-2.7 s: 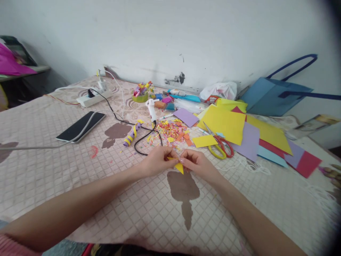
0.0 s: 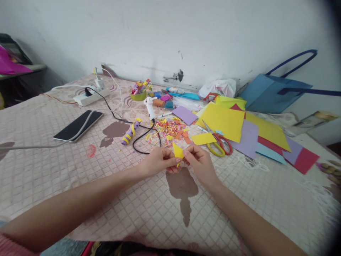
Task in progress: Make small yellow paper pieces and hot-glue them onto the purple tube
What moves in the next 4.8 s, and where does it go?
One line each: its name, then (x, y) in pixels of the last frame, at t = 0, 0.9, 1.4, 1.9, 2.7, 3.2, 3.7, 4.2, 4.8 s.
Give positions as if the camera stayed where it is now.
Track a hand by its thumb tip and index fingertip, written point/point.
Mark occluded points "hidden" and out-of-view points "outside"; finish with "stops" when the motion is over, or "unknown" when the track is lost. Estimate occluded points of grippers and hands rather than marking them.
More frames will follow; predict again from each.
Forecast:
left hand: (185, 162)/(178, 168) (182, 158)/(173, 161) (178, 149)/(174, 154) (180, 154)/(174, 158) (178, 151)/(172, 157) (182, 156)/(173, 162) (177, 142)/(177, 157) (178, 150)/(175, 147) (179, 152)/(173, 155)
right hand: (184, 151)/(186, 158) (182, 152)/(185, 160) (181, 154)/(184, 161) (181, 152)/(182, 160) (177, 157)/(182, 163) (181, 153)/(185, 159) (182, 154)/(182, 158) (185, 155)/(179, 151) (181, 153)/(183, 158)

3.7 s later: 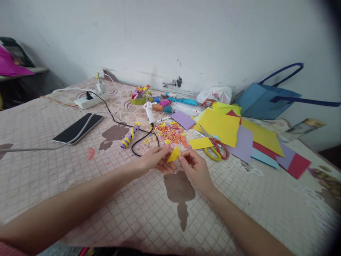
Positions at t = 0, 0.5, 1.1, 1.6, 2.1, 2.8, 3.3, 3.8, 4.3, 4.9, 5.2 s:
small yellow paper square: (174, 155) (176, 159) (174, 157) (174, 156) (173, 155) (173, 155) (173, 155) (171, 148) (166, 136) stops
scissors with yellow and red handles: (213, 144) (213, 144) (213, 144) (210, 142) (213, 143) (206, 146) (195, 150) (190, 156) (186, 158) (181, 161) (181, 161)
yellow paper strip: (201, 143) (201, 143) (201, 143) (201, 143) (201, 142) (211, 141) stops
left hand: (175, 146)/(175, 161) (176, 153)/(173, 151) (177, 156)/(171, 159) (176, 156)/(171, 159) (175, 151)/(172, 159) (175, 150)/(172, 157) (176, 151)/(169, 156) (176, 149)/(170, 154) (168, 137)/(162, 141) stops
right hand: (180, 158)/(180, 162) (182, 159)/(177, 154) (179, 157)/(181, 162) (205, 140)/(206, 144) (212, 147)/(218, 143) unknown

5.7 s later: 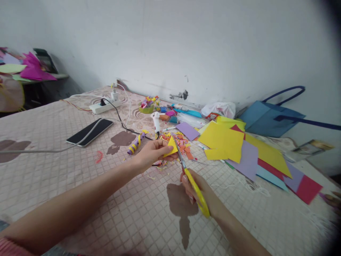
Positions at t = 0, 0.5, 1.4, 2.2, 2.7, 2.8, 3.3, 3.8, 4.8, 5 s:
small yellow paper square: (172, 146) (172, 147) (173, 150) (174, 152) (177, 161) (178, 163) (180, 167) (180, 175) (179, 169) (180, 168)
scissors with yellow and red handles: (187, 172) (187, 172) (188, 172) (197, 162) (215, 156) (218, 157) stops
left hand: (175, 148)/(169, 151) (175, 147)/(169, 151) (177, 151)/(170, 154) (178, 152)/(171, 156) (182, 162)/(176, 166) (183, 164)/(177, 169) (185, 167)/(179, 173) (182, 168)/(178, 164) (180, 164)/(178, 160) (181, 165)/(178, 161)
right hand: (180, 175)/(184, 185) (179, 177)/(185, 185) (181, 175)/(185, 186) (190, 165)/(194, 170) (216, 155)/(217, 155) (210, 155)/(208, 155) (184, 171)/(184, 175) (189, 172)/(183, 168) (180, 174)/(183, 179) (181, 174)/(183, 179)

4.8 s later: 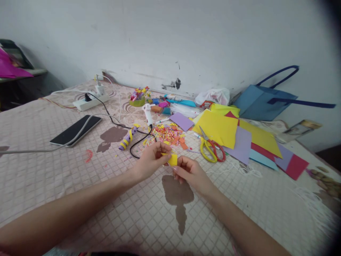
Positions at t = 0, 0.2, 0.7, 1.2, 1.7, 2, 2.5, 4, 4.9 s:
small yellow paper square: (173, 160) (173, 159) (176, 163) (178, 165) (175, 159) (177, 159) (176, 156) (177, 155) (176, 163)
left hand: (173, 156)/(171, 151) (174, 157)/(171, 152) (178, 162)/(173, 159) (180, 167)/(175, 167) (177, 157)/(172, 164) (179, 167)/(174, 157) (176, 157)/(172, 155) (175, 159)/(171, 159) (176, 160)/(172, 156)
right hand: (174, 165)/(177, 170) (174, 165)/(177, 170) (184, 160)/(180, 157) (181, 157)/(181, 166) (177, 161)/(180, 168) (179, 159)/(183, 168) (181, 158)/(185, 165) (182, 160)/(184, 160) (184, 156)/(178, 165)

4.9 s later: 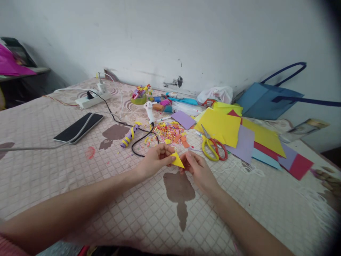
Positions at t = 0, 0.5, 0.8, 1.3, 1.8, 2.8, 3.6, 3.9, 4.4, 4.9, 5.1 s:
small yellow paper square: (177, 161) (175, 158) (176, 154) (176, 159) (177, 160) (177, 158) (180, 150) (179, 151) (179, 153) (178, 156) (178, 156)
left hand: (178, 158)/(174, 153) (175, 149)/(174, 157) (178, 155)/(173, 161) (176, 154)/(172, 153) (175, 148)/(172, 154) (175, 156)/(173, 160) (172, 153)/(174, 143) (172, 157)/(176, 153) (177, 157)/(173, 158) (178, 157)/(171, 153) (178, 158)/(172, 150)
right hand: (185, 153)/(179, 163) (179, 158)/(182, 165) (179, 159)/(181, 164) (188, 152)/(183, 153) (185, 154)/(186, 161) (184, 155)/(181, 155) (187, 157)/(182, 154) (184, 158)/(183, 155) (184, 157)/(185, 159) (182, 158)/(185, 157) (182, 158)/(185, 152)

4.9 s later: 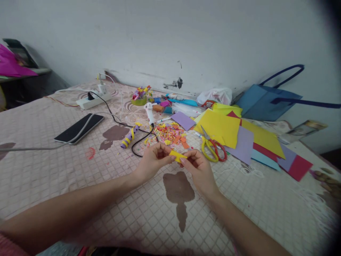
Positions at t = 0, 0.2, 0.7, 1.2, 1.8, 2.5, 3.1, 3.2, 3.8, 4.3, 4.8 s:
small yellow paper square: (178, 156) (177, 157) (174, 159) (184, 151) (180, 155) (176, 158) stops
left hand: (177, 158)/(171, 154) (178, 159)/(172, 151) (179, 160)/(173, 161) (173, 148)/(171, 156) (176, 153)/(174, 156) (178, 159)/(174, 161) (179, 160)/(175, 162) stops
right hand: (182, 158)/(185, 158) (181, 159)/(185, 153) (180, 159)/(181, 162) (189, 151)/(190, 156) (185, 155)/(186, 159) (182, 159)/(183, 163) (181, 159)/(182, 165) (184, 157)/(182, 163) (182, 160)/(182, 165) (181, 163)/(181, 166) (179, 162)/(181, 167)

